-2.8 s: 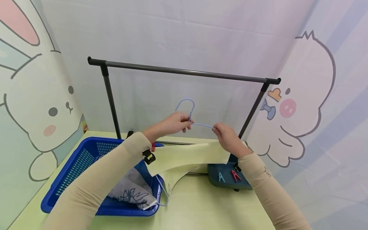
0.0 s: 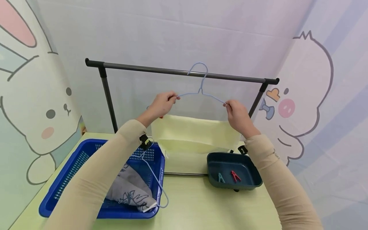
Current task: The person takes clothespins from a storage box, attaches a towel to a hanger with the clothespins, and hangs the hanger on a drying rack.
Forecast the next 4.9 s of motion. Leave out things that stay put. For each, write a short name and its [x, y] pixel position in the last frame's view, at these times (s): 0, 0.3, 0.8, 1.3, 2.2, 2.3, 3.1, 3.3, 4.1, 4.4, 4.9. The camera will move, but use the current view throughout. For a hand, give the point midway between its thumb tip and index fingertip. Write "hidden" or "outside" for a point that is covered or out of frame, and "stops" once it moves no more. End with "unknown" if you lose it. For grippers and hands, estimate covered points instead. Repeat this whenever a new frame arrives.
light blue wire hanger: [201, 95] [200, 91] [198, 91] [196, 91] [189, 98] [189, 98] [177, 97] [174, 97] [164, 96] stops
pale yellow towel: [197, 136] [195, 133] [194, 132] [192, 131] [185, 136] [184, 136] [174, 136] [171, 136] [164, 136] stops
yellow clothespin: hidden hidden hidden hidden hidden hidden [211, 136] [207, 137] [197, 138] [196, 140] [194, 140]
left hand: [178, 97] [177, 93] [177, 92] [174, 91] [170, 96] [169, 96] [157, 94] [154, 94] [144, 92] [145, 92] [147, 95]
right hand: [227, 105] [226, 102] [224, 102] [220, 104] [211, 115] [210, 116] [201, 120] [198, 120] [188, 122] [186, 124] [184, 125]

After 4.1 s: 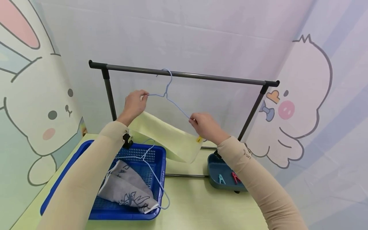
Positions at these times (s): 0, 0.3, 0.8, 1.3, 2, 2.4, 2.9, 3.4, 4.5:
yellow clothespin: [200, 139] [198, 141] [197, 141] [191, 143] stops
left hand: [146, 94] [147, 93] [149, 96] [150, 112] [142, 140] [139, 151] [142, 157] [143, 160] [142, 161]
right hand: [189, 123] [188, 125] [186, 126] [194, 127] [214, 141] [223, 150] [226, 159] [223, 172] [221, 178]

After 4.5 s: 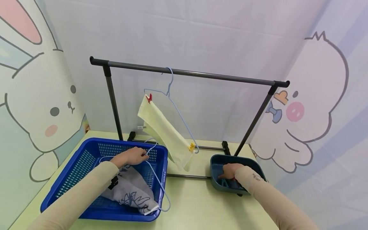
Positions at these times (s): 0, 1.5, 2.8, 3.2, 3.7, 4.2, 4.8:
light blue wire hanger: [144, 158] [138, 152] [138, 130] [139, 124] [137, 115] [137, 110] [142, 106]
gray towel with dragon print: [130, 190] [129, 188] [136, 179] [139, 175] [143, 172] [144, 169] [151, 168]
teal clothespin: [224, 182] [224, 182] [227, 178] [227, 179] [227, 177] [230, 174] [228, 170]
left hand: [144, 161] [137, 153] [138, 129] [139, 122] [135, 114] [138, 109] [141, 105]
right hand: [224, 181] [227, 179] [226, 177] [229, 179] [229, 177] [230, 175] [229, 171]

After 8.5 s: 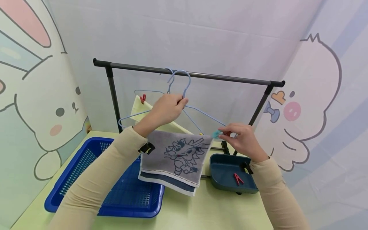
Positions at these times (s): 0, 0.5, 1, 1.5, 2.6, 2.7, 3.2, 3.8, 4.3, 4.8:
light blue wire hanger: [183, 105] [185, 106] [187, 104] [190, 101] [192, 105] [192, 105] [192, 106] stops
gray towel with dragon print: [174, 160] [175, 160] [175, 159] [183, 154] [184, 156] stops
teal clothespin: [217, 134] [213, 134] [213, 134] [219, 125] [221, 126] [221, 127] [220, 129] stops
left hand: [185, 105] [187, 105] [188, 103] [192, 101] [194, 106] [193, 106] [193, 107] stops
right hand: [220, 135] [216, 134] [214, 134] [220, 124] [225, 125] [226, 126] [231, 132] [226, 151] [226, 161] [231, 171]

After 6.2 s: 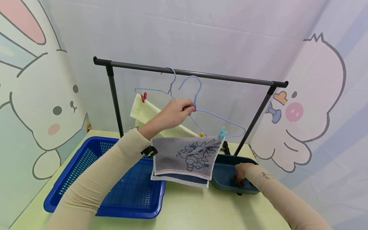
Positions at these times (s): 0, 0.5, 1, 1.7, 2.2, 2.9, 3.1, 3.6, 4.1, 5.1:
red clothespin: [240, 181] [239, 180] [238, 179] [237, 178] [234, 176] [235, 176] [235, 175] [234, 170] [234, 167] [231, 165]
right hand: [240, 183] [245, 182] [244, 183] [244, 186] [241, 182] [241, 176] [240, 176] [237, 172] [236, 169] [231, 166]

